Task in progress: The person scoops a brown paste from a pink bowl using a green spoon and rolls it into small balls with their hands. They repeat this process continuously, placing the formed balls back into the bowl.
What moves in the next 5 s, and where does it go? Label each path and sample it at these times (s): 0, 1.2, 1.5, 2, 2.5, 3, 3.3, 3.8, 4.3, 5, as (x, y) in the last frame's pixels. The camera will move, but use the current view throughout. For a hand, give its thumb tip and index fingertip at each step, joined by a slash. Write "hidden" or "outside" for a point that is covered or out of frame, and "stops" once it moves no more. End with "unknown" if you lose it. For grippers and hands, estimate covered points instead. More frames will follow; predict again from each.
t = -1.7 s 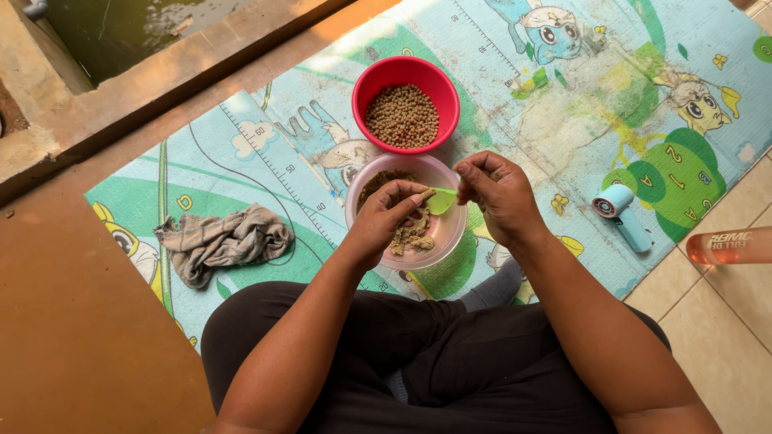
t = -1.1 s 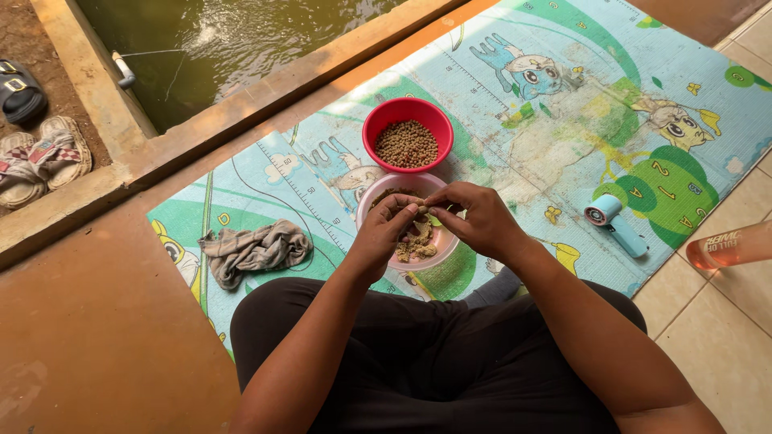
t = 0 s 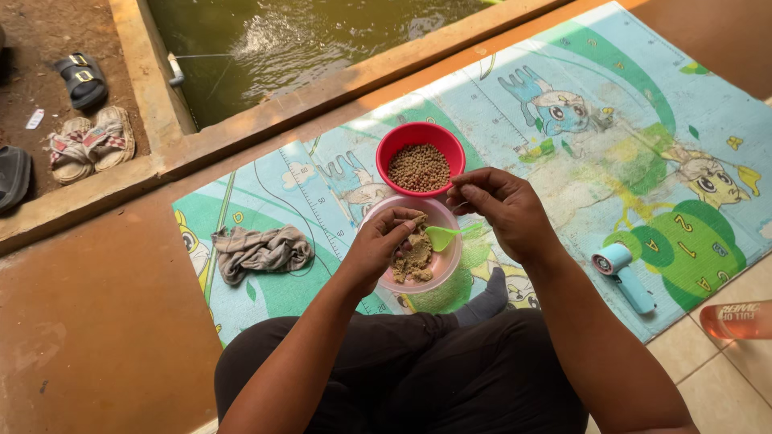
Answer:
small lump of brown paste: (421, 221) (421, 236) (419, 234) (419, 234) (417, 239) (418, 236) (416, 237) (416, 236) (413, 235) (370, 209)
left hand: (413, 226)/(421, 221) (414, 238)/(418, 237) (412, 236)/(416, 234) (411, 238)/(411, 233) (412, 241)/(414, 235) (410, 239)/(415, 237) (409, 239)/(414, 236) (408, 239)/(411, 236) (408, 240)/(411, 237) (362, 213)/(367, 209)
right hand: (470, 195)/(460, 190) (433, 238)/(429, 228) (448, 223)/(438, 215) (447, 218)/(442, 200) (427, 238)/(423, 227) (431, 234)/(427, 225) (436, 226)/(428, 221) (439, 228)/(438, 201) (425, 240)/(421, 228) (441, 226)/(435, 222)

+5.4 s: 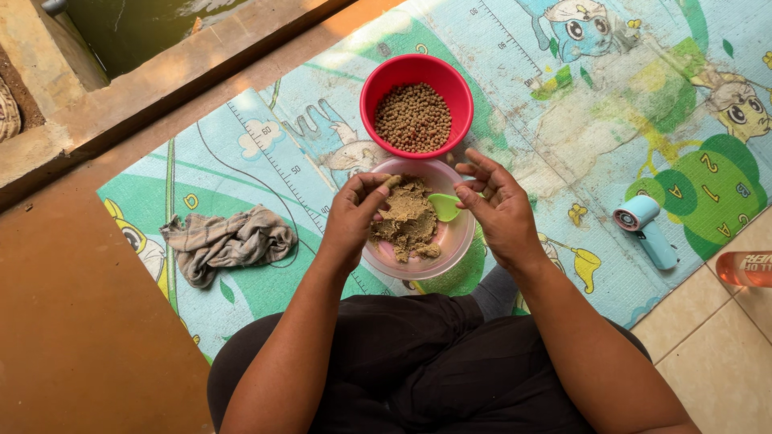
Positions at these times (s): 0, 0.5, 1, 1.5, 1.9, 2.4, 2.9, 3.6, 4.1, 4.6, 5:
small lump of brown paste: (392, 182) (428, 208) (423, 204) (397, 188) (387, 180) (387, 181) (388, 183) (433, 210) stops
left hand: (385, 189)/(389, 182) (419, 211)/(421, 207) (414, 207)/(419, 205) (390, 193)/(397, 189) (380, 185)/(385, 183) (381, 186)/(386, 183) (381, 185)/(386, 184) (425, 207)/(427, 209) (424, 211)/(429, 212) stops
right hand: (462, 191)/(460, 171) (438, 211)/(434, 198) (443, 207)/(438, 195) (460, 189)/(448, 189) (448, 165)/(446, 149) (410, 194)/(406, 191) (404, 196)/(405, 192) (445, 214)/(441, 200) (448, 214)/(445, 203) (458, 205)/(449, 196) (471, 196)/(461, 196)

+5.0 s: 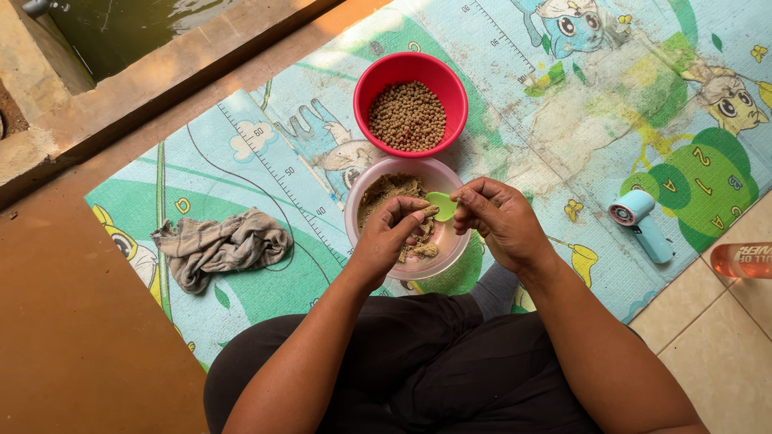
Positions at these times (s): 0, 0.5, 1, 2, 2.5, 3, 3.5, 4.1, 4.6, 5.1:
right hand: (466, 193)/(455, 193) (442, 214)/(439, 201) (447, 214)/(442, 204) (464, 193)/(458, 174) (439, 218)/(435, 204) (448, 209)/(443, 200) (461, 201)/(449, 197) (436, 219)/(431, 205) (443, 215)/(439, 202) (456, 200)/(446, 192)

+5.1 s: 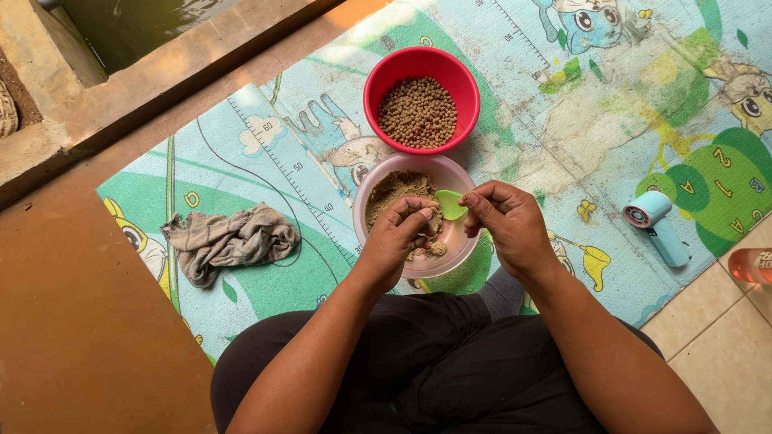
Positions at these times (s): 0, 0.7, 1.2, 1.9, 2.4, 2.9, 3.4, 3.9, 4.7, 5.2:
right hand: (468, 196)/(458, 188) (453, 211)/(446, 198) (448, 215)/(441, 202) (446, 219)/(442, 206) (456, 208)/(448, 198) (473, 199)/(458, 192) (477, 187)/(469, 181) (462, 202)/(462, 193) (478, 178)/(467, 149) (451, 217)/(447, 206)

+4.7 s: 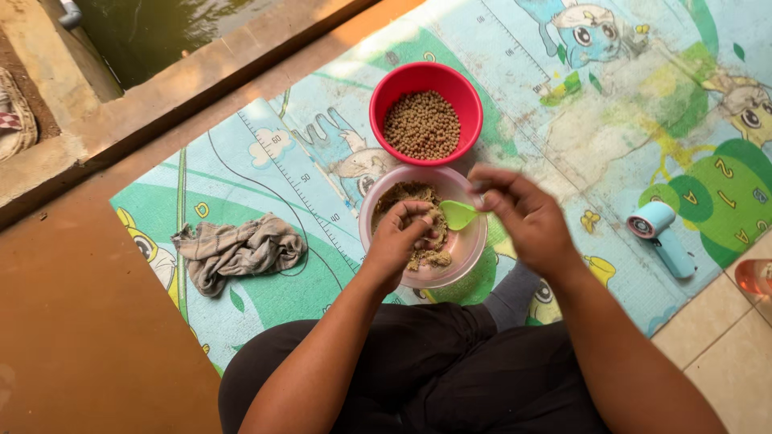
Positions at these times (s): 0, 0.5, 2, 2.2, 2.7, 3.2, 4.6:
small lump of brown paste: (433, 216) (451, 224) (444, 218) stops
left hand: (431, 212)/(432, 205) (443, 222)/(446, 219) (437, 221)/(442, 214) stops
right hand: (483, 187)/(472, 159) (457, 226)/(453, 215) (470, 208)/(466, 200) (474, 205)/(464, 200) (471, 210)/(467, 183) (459, 222)/(455, 206) (459, 222)/(451, 201)

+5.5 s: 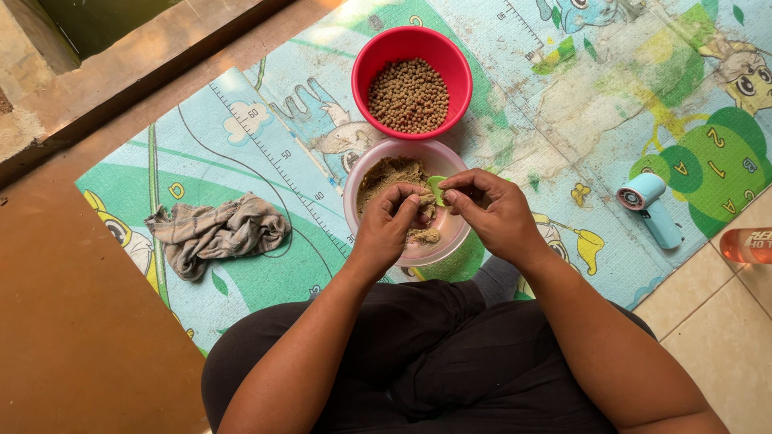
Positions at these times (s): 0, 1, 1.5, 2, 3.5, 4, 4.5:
right hand: (450, 196)/(443, 184) (445, 202)/(441, 187) (445, 203)/(441, 190) (461, 186)/(450, 184) (454, 193)/(448, 183) (456, 191)/(450, 180) (471, 181)/(457, 178)

